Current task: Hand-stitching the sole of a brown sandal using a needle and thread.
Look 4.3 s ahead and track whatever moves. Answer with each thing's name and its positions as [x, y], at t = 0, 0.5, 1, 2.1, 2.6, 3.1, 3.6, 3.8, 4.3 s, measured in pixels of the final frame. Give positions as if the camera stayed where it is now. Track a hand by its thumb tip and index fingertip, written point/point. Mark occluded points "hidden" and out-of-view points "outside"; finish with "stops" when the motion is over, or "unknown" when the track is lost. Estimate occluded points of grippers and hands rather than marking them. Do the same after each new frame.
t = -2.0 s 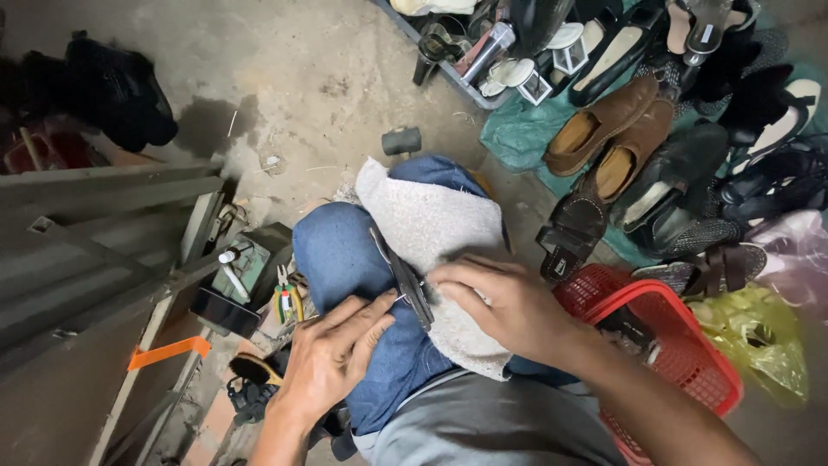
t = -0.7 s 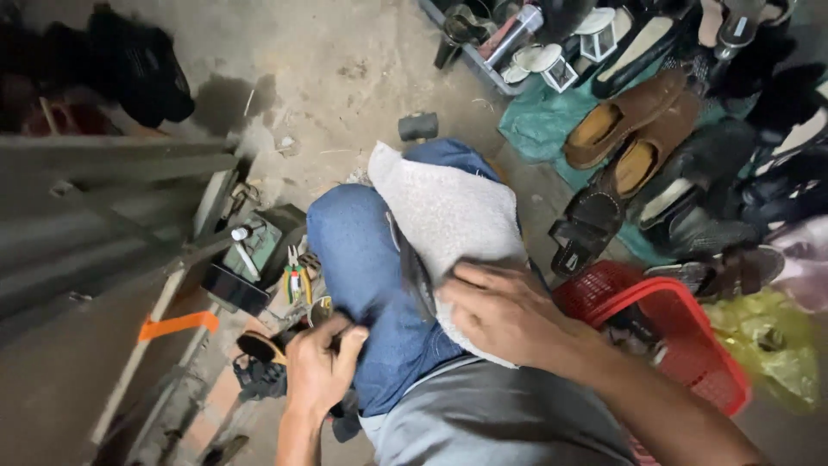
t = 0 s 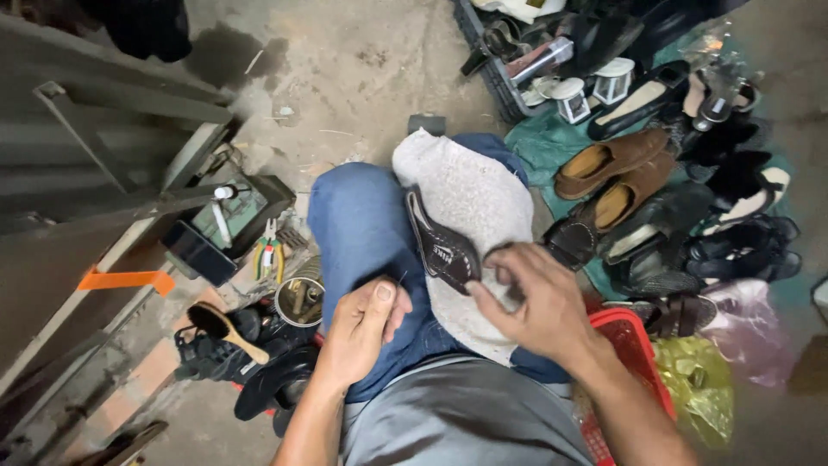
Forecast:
dark brown Nike sandal: [442, 249] [455, 245] [459, 242] [475, 247] [470, 250] [470, 256] [465, 254] [463, 254] [470, 247]
stitching awl: [392, 290] [438, 275] [444, 262] [454, 307] [459, 312] [454, 314] [470, 308] [474, 303] [485, 278]
dark thread: [484, 277] hidden hidden [552, 254] hidden hidden hidden hidden hidden
left hand: [386, 286]/[406, 314] [466, 276]/[460, 264] [459, 257]/[456, 262] [493, 323]/[492, 321] [495, 325]/[498, 322] [478, 310]/[484, 310] [504, 301]/[512, 292] [506, 296]/[512, 282] [471, 318]/[476, 281]
right hand: [477, 287]/[488, 268] [496, 272]/[505, 268] [502, 268]/[508, 263] [588, 220]/[593, 236] [512, 304]/[516, 241] [512, 302]/[515, 252] [506, 303]/[526, 279] [509, 293]/[535, 287] [536, 268]/[530, 270]

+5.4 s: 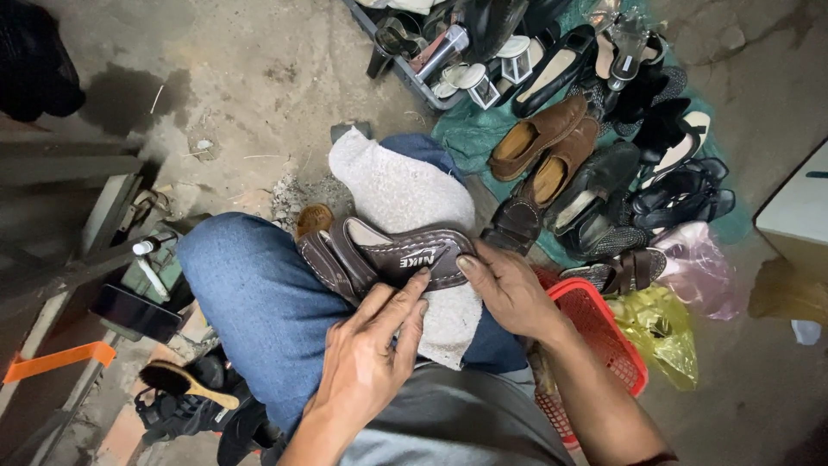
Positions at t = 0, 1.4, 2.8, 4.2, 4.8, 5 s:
dark brown Nike sandal: [395, 259] [383, 248] [388, 269] [363, 274] [373, 266] [373, 266]
stitching awl: [417, 282] [381, 276] [375, 286] [330, 305] [316, 316] [324, 318]
dark thread: hidden hidden hidden hidden [405, 294] [424, 296]
left hand: [418, 313]/[422, 277] [362, 311]/[380, 268] [365, 312]/[373, 285] [348, 304]/[320, 313] [336, 312]/[317, 343] [344, 308]/[333, 341]
right hand: [465, 263]/[462, 267] [403, 277]/[417, 271] [433, 291]/[426, 266] [399, 283]/[382, 253] [439, 318]/[419, 323] [437, 336]/[417, 320]

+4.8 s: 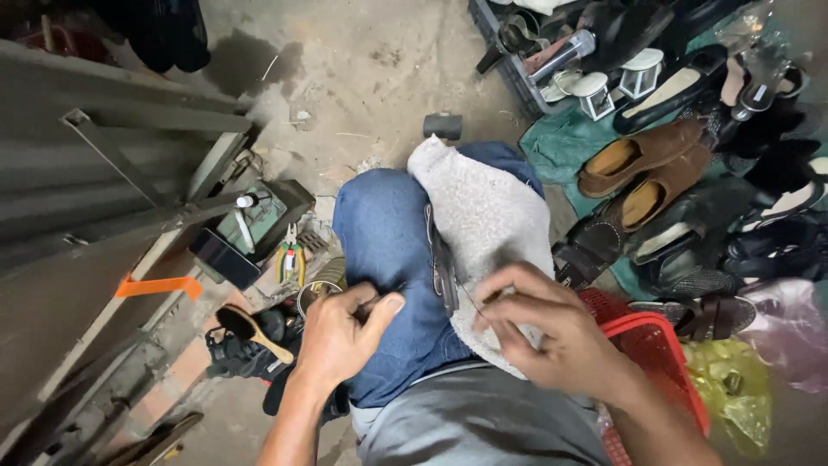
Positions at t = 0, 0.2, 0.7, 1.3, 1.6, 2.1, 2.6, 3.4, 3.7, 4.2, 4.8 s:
dark brown Nike sandal: [441, 264] [441, 264] [463, 257] [465, 251] [463, 247] [467, 250] [460, 250] [449, 260] [455, 258] [463, 252] [467, 242]
stitching awl: [375, 300] [383, 304] [405, 295] [437, 281] [455, 289] [460, 261] [419, 301] [411, 288] [414, 304] [435, 297] [450, 285]
dark thread: [471, 300] [493, 308] [515, 271] [536, 235] [540, 233] [541, 232] [531, 236] [510, 252] [478, 257] hidden hidden
left hand: [395, 301]/[370, 326] [405, 299]/[386, 328] [429, 300]/[422, 313] [461, 276]/[464, 269] [478, 275]/[481, 275] [470, 251]/[472, 251] [446, 313]/[448, 310] [433, 286]/[422, 240] [442, 297]/[449, 284] [465, 289]/[471, 289] [480, 278]/[490, 281]
right hand: [501, 331]/[481, 332] [499, 349]/[484, 330] [496, 300]/[487, 240] [500, 288]/[518, 216] [501, 283]/[520, 212] [503, 280]/[523, 208] [492, 287]/[508, 215] [551, 247]/[570, 221] [477, 260]/[476, 243] [566, 269]/[548, 270] [487, 284]/[507, 274]

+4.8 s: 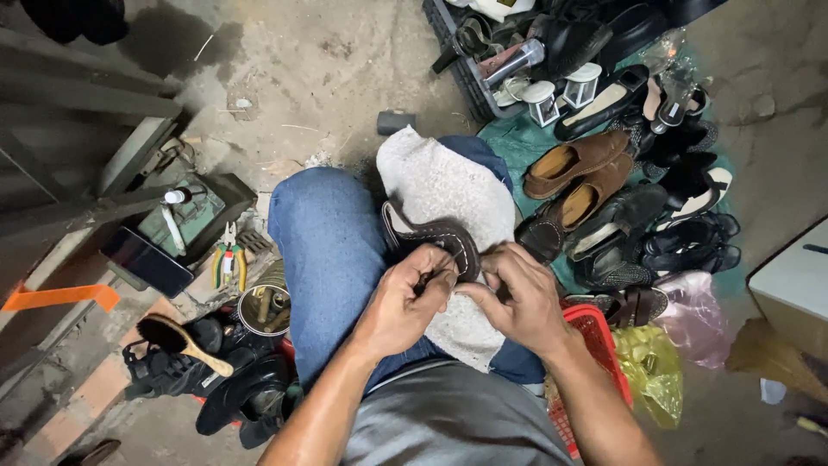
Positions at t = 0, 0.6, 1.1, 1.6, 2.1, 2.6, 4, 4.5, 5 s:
dark brown Nike sandal: [433, 242] [454, 253] [453, 252] [458, 245] [451, 248] [442, 256] [401, 281] [400, 256] [407, 249]
stitching awl: [420, 286] [445, 263] [462, 261] [467, 258] [446, 249] hidden [403, 296] [370, 290] [341, 284]
left hand: [451, 278]/[460, 280] [435, 306]/[440, 261] [458, 296]/[469, 261] [454, 292]/[467, 258] [426, 283]/[450, 245] [453, 271]/[476, 235] [398, 309]/[390, 309] [388, 258]/[382, 259] [395, 262]/[359, 277]
right hand: [457, 284]/[476, 273] [508, 271]/[503, 263] [504, 269]/[502, 256] [487, 275]/[500, 267] [457, 266]/[480, 267] [448, 274]/[468, 267] [447, 263]/[435, 255] [438, 258]/[424, 222] [452, 264]/[438, 224]

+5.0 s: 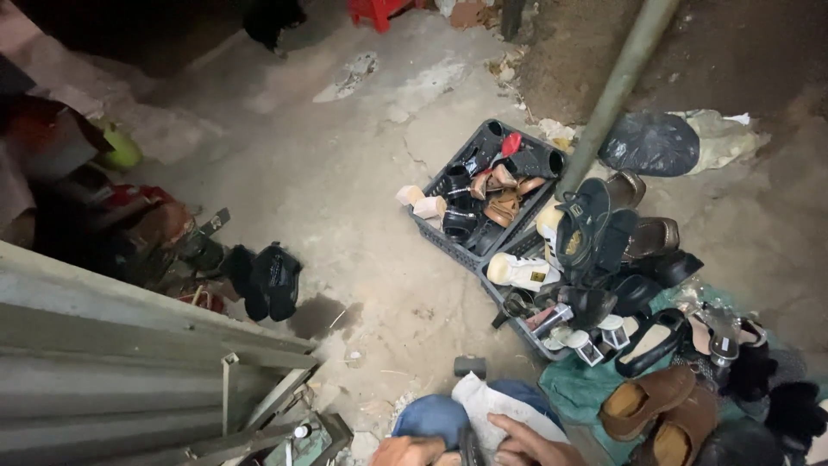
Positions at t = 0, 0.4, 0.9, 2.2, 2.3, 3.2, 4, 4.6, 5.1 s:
dark brown Nike sandal: [470, 448] [477, 449] [477, 449] [479, 429] [479, 429] [485, 426] stops
stitching awl: outside outside [417, 446] outside [469, 465] [454, 438] outside outside [480, 451]
left hand: [457, 457]/outside outside [402, 424]/outside [489, 456]/outside [480, 451]/outside [475, 455]/[482, 455] outside outside/[495, 465] outside/[484, 440]
right hand: [511, 465]/[494, 423] [514, 461]/[497, 441] outside/[491, 418] [490, 451]/[488, 396] [495, 447]/[493, 400] [501, 442]/[514, 442] [513, 465]/[518, 402] [528, 459]/[544, 465] [525, 447]/[529, 448]

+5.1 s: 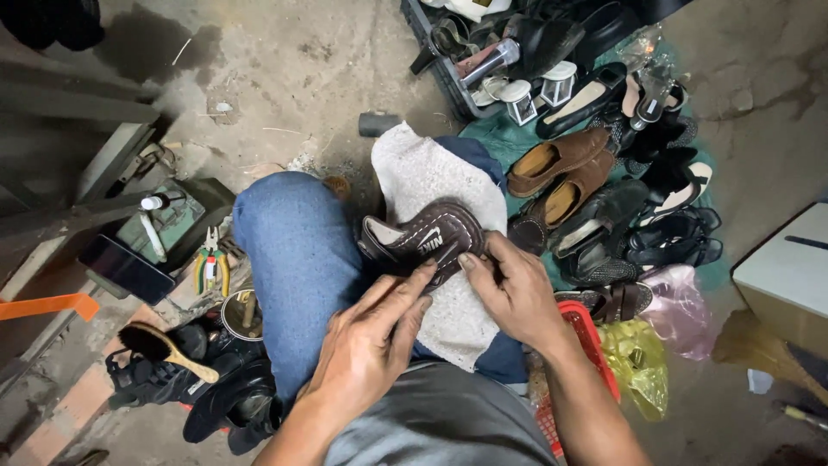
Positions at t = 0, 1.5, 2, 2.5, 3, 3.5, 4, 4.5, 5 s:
dark brown Nike sandal: [426, 242] [439, 239] [444, 246] [424, 257] [428, 256] [425, 253] [424, 243] [428, 235] [429, 248]
stitching awl: [424, 278] [422, 254] [426, 254] [408, 252] [425, 261] [410, 267] [353, 285] [388, 270] hidden
left hand: [421, 310]/[431, 267] [399, 287]/[433, 247] [422, 279]/[433, 257] [404, 270]/[404, 261] [427, 274]/[413, 270] [422, 282]/[402, 279] [380, 283]/[353, 299] [415, 262]/[419, 257] [401, 268]/[413, 272]
right hand: [469, 261]/[472, 261] [439, 262]/[459, 256] [438, 282]/[462, 264] [455, 255]/[460, 218] [464, 254]/[458, 237] [459, 265]/[437, 243] [454, 264]/[447, 267] [426, 277]/[438, 223] [432, 270]/[432, 214]

